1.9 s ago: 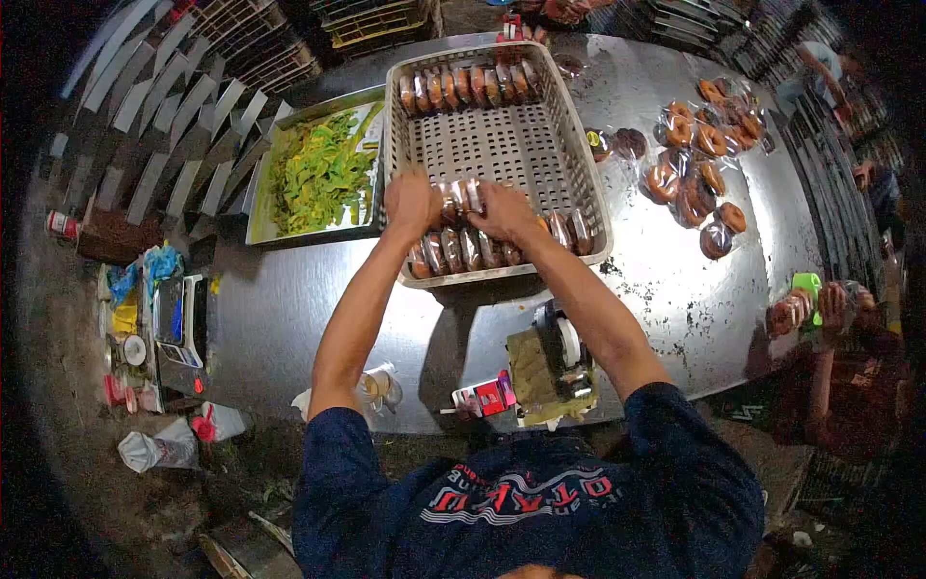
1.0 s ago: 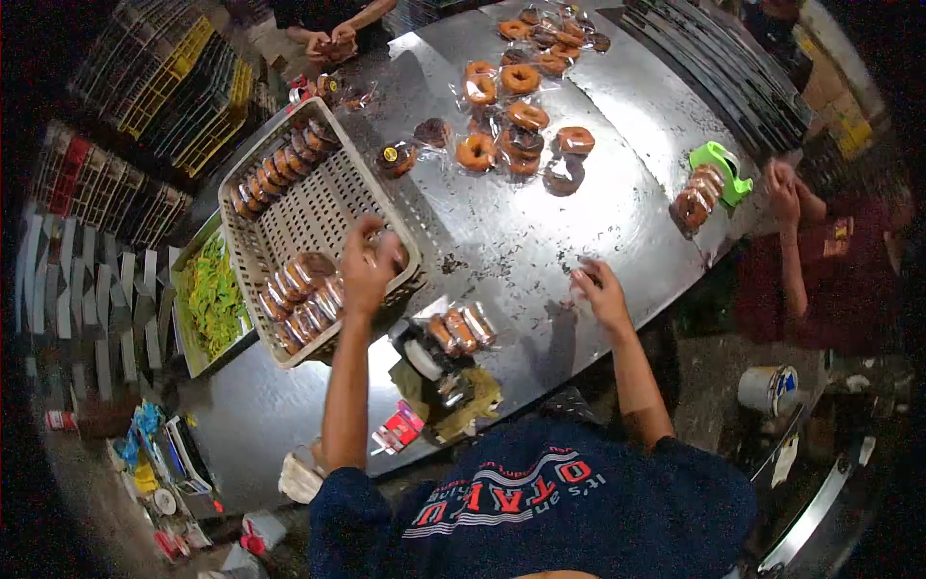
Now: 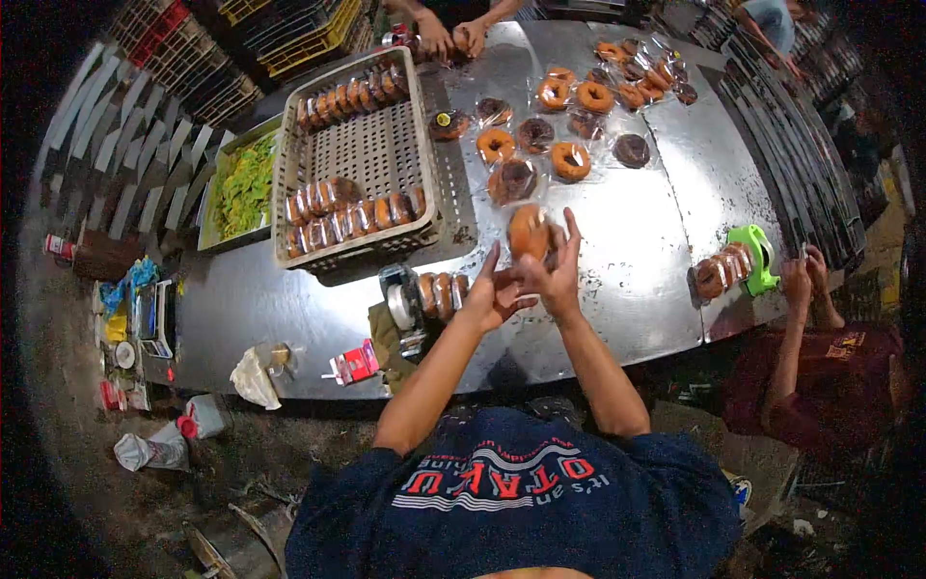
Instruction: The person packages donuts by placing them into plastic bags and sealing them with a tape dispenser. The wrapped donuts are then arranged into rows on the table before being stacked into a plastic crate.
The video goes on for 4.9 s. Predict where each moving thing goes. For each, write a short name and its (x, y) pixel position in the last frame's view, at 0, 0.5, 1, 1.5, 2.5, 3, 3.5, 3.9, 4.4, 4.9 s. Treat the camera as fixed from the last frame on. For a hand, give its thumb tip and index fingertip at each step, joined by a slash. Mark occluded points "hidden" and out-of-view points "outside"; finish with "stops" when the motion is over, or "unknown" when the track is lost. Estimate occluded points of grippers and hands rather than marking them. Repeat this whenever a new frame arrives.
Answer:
bagged chocolate donut: (530, 234) (450, 355) (412, 367) (416, 378) (389, 373) (379, 364) (430, 392) (485, 304) (483, 289) (483, 289)
bagged chocolate donut: (551, 249) (532, 263) (532, 263) (532, 263) (532, 263) (532, 263) (532, 263) (532, 263) (538, 272) (430, 352)
left hand: (492, 250)/(531, 265) (447, 353)/(452, 331) (395, 332)/(414, 328) (417, 366)/(417, 359) (367, 368)/(380, 355) (382, 387)/(375, 350) (411, 364)/(435, 369) (503, 303)/(497, 275) (548, 289)/(534, 260) (417, 316)/(431, 316)
right hand: (523, 258)/(559, 212) (459, 341)/(466, 332) (411, 352)/(429, 325) (424, 350)/(426, 340) (405, 341)/(418, 343) (421, 373)/(435, 372) (425, 406)/(432, 364) (471, 316)/(484, 284) (568, 307)/(573, 300) (462, 317)/(470, 301)

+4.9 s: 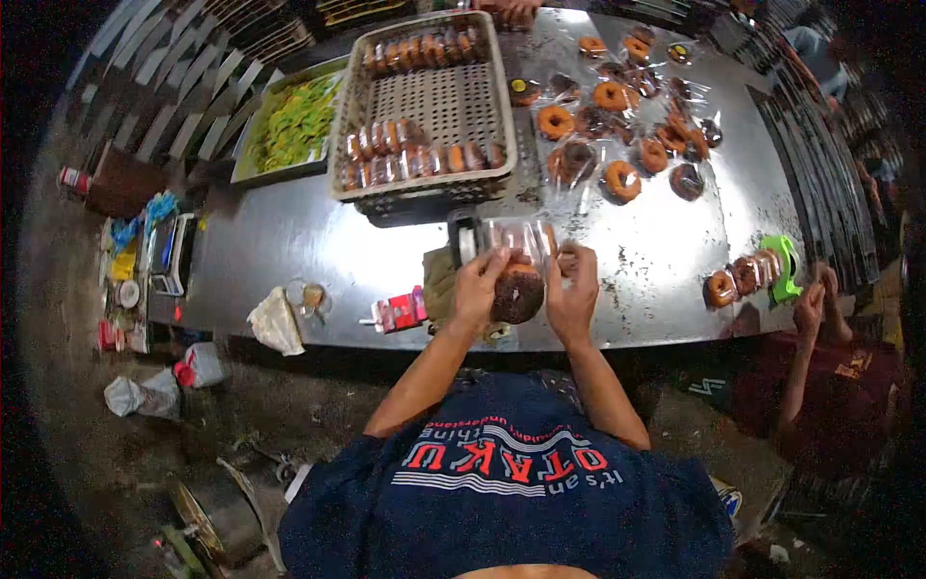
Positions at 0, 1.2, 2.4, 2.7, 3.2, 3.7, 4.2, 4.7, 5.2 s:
bagged chocolate donut: (517, 291) (466, 354) (458, 306) (503, 325) (568, 243) stops
bagged chocolate donut: (572, 161) (572, 161) (572, 161) (572, 161) (572, 161) (615, 217) (534, 298) (487, 319) (472, 340)
left hand: (507, 253)/(517, 256) (461, 315)/(466, 319) (467, 327)/(454, 282) (514, 324)/(524, 304) (569, 197)/(558, 178) (613, 179)/(610, 188) (521, 262)/(529, 257) (476, 285)/(475, 263) (474, 321)/(478, 318)
right hand: (558, 257)/(565, 243) (479, 313)/(486, 313) (482, 319)/(493, 320) (510, 318)/(530, 302) (567, 260)/(582, 233) (605, 244)/(646, 212) (563, 260)/(562, 274) (495, 299)/(492, 286) (493, 302)/(495, 292)

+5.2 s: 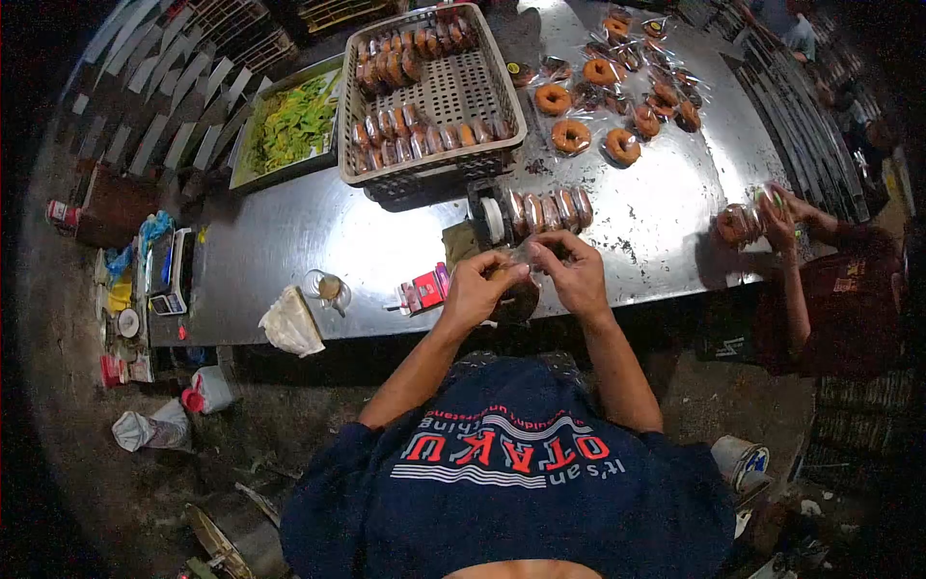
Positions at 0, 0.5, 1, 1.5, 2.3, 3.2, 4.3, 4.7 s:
bagged chocolate donut: (514, 297) (513, 302) (490, 274) (483, 262) (594, 205) hidden (599, 206) (599, 206)
bagged chocolate donut: (570, 136) (570, 136) (570, 136) (570, 136) (570, 136) (578, 232) (528, 283) (515, 292)
left hand: (522, 268)/(523, 267) (512, 266)/(510, 274) (480, 254)/(493, 247) (499, 270)/(491, 237) (581, 160)/(565, 148) (572, 184)/(579, 193) (539, 271)/(529, 260) (516, 260)/(519, 266)
right hand: (537, 248)/(536, 240) (522, 278)/(529, 286) (504, 240)/(510, 247) (527, 273)/(535, 271) (602, 208)/(616, 191) (601, 185)/(602, 193) (556, 241)/(541, 223) (533, 261)/(536, 251)

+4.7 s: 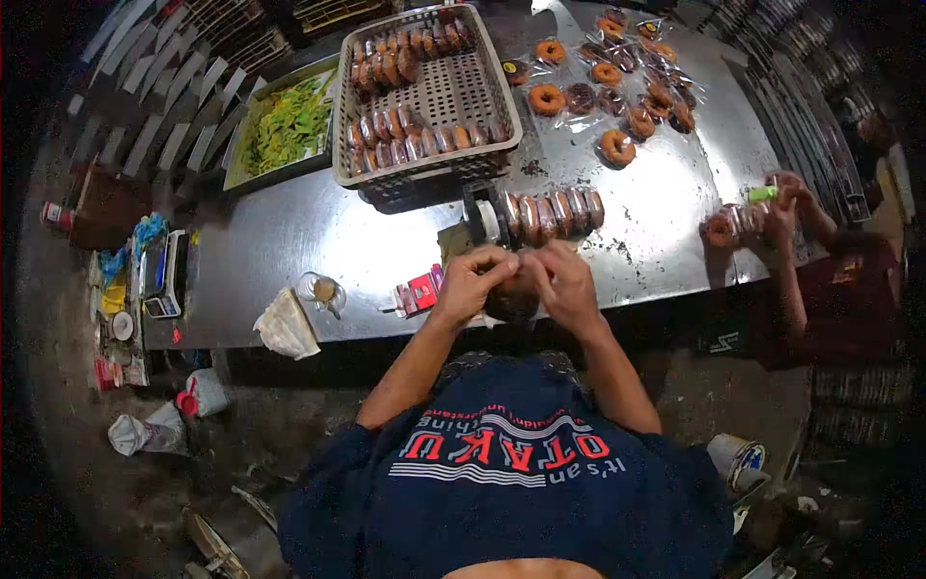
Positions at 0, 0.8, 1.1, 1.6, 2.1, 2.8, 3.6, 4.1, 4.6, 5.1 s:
bagged chocolate donut: (512, 294) (491, 283) (464, 268) (518, 255) (590, 230) (611, 204) stops
bagged chocolate donut: (618, 148) (618, 148) (618, 148) (618, 148) (618, 148) (627, 135) (549, 247) (522, 295) (516, 306) (494, 286)
left hand: (514, 263)/(516, 268) (480, 261)/(486, 246) (462, 253)/(464, 239) (532, 269)/(517, 227) (577, 205)/(579, 210) (633, 139)/(626, 135) (552, 202)/(559, 198) (533, 260)/(529, 264) (507, 261)/(511, 266) (491, 267)/(487, 255)
right hand: (530, 263)/(533, 254) (501, 256)/(505, 255) (495, 258)/(503, 260) (535, 266)/(540, 265) (610, 214)/(619, 198) (657, 208)/(661, 204) (567, 223)/(578, 193) (563, 224)/(553, 208) (523, 261)/(530, 258) (497, 288)/(504, 267)

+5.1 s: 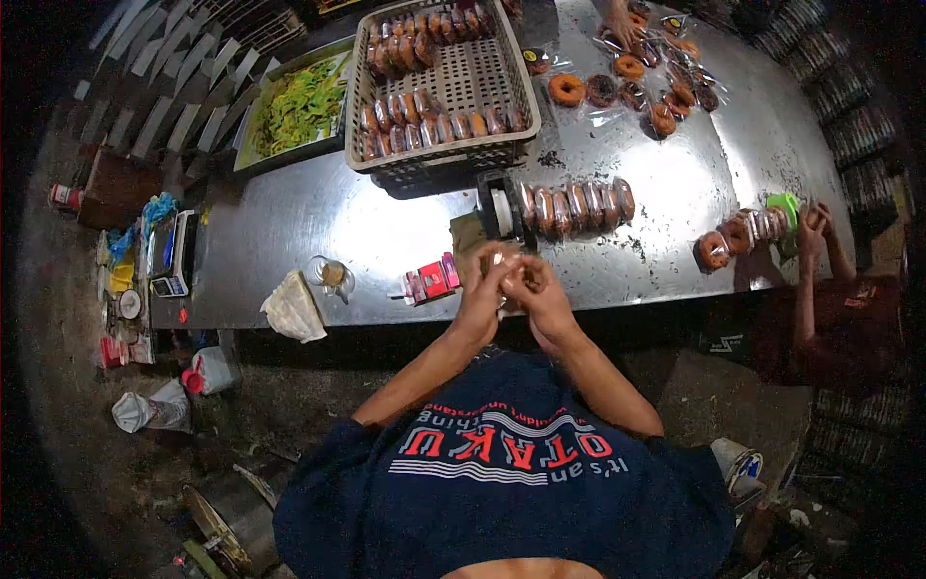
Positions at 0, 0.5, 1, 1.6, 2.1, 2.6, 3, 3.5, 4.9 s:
bagged chocolate donut: (505, 279) (475, 259) (539, 247) (664, 186) (640, 201) stops
bagged chocolate donut: (566, 90) (566, 90) (566, 90) (566, 90) (599, 115) (590, 222) (539, 256) (525, 280) (479, 253)
left hand: (503, 261)/(499, 247) (476, 247)/(474, 232) (552, 267)/(541, 227) (597, 162)/(587, 152) (614, 93)/(604, 95) (603, 186)/(602, 172) (538, 205)/(549, 209) (536, 254)/(529, 250) (472, 237)/(479, 227)
right hand: (508, 283)/(516, 260) (505, 256)/(514, 257) (552, 263)/(556, 265) (664, 191)/(681, 182) (664, 198)/(676, 184) (619, 185)/(618, 181) (573, 219)/(595, 185) (547, 240)/(542, 235) (505, 236)/(513, 241)

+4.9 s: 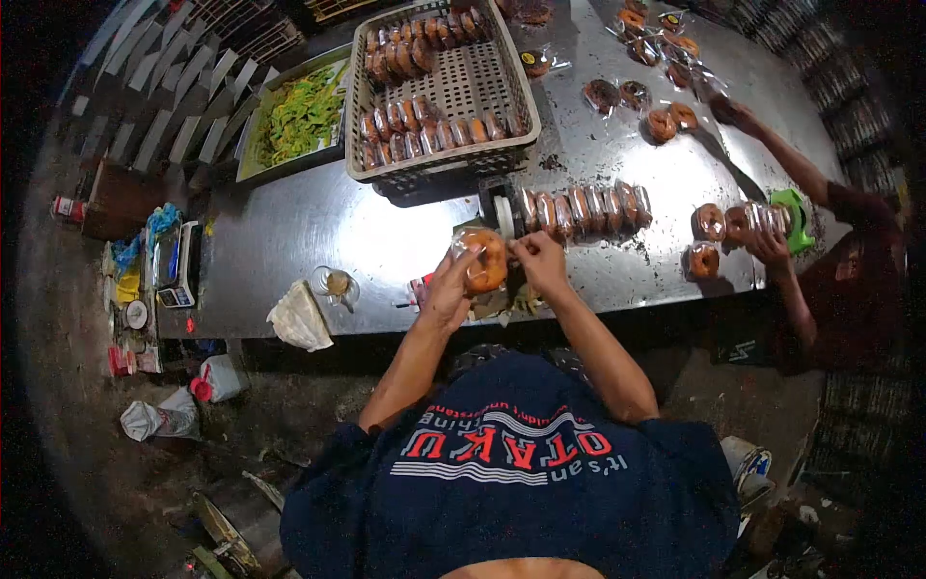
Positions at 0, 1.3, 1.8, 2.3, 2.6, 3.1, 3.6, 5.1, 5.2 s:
bagged chocolate donut: (482, 261) (647, 206) stops
bagged chocolate donut: (600, 96) (600, 96) (600, 96) (619, 91) (621, 168) (555, 261) (535, 270) (535, 325) (528, 312)
left hand: (473, 246)/(480, 236) (628, 144)/(605, 126) (611, 109)/(580, 104) (623, 92)/(603, 85) (609, 161)/(607, 156) (547, 256)/(551, 241) (527, 242)/(534, 238) (531, 282)/(532, 278) (530, 279)/(527, 280)
right hand: (507, 243)/(516, 248) (655, 211)/(668, 200) (665, 201)/(674, 193) (690, 220)/(693, 213) (647, 161)/(650, 142) (550, 213)/(555, 180) (560, 242)/(561, 242) (550, 281)/(557, 281) (540, 285)/(551, 290)

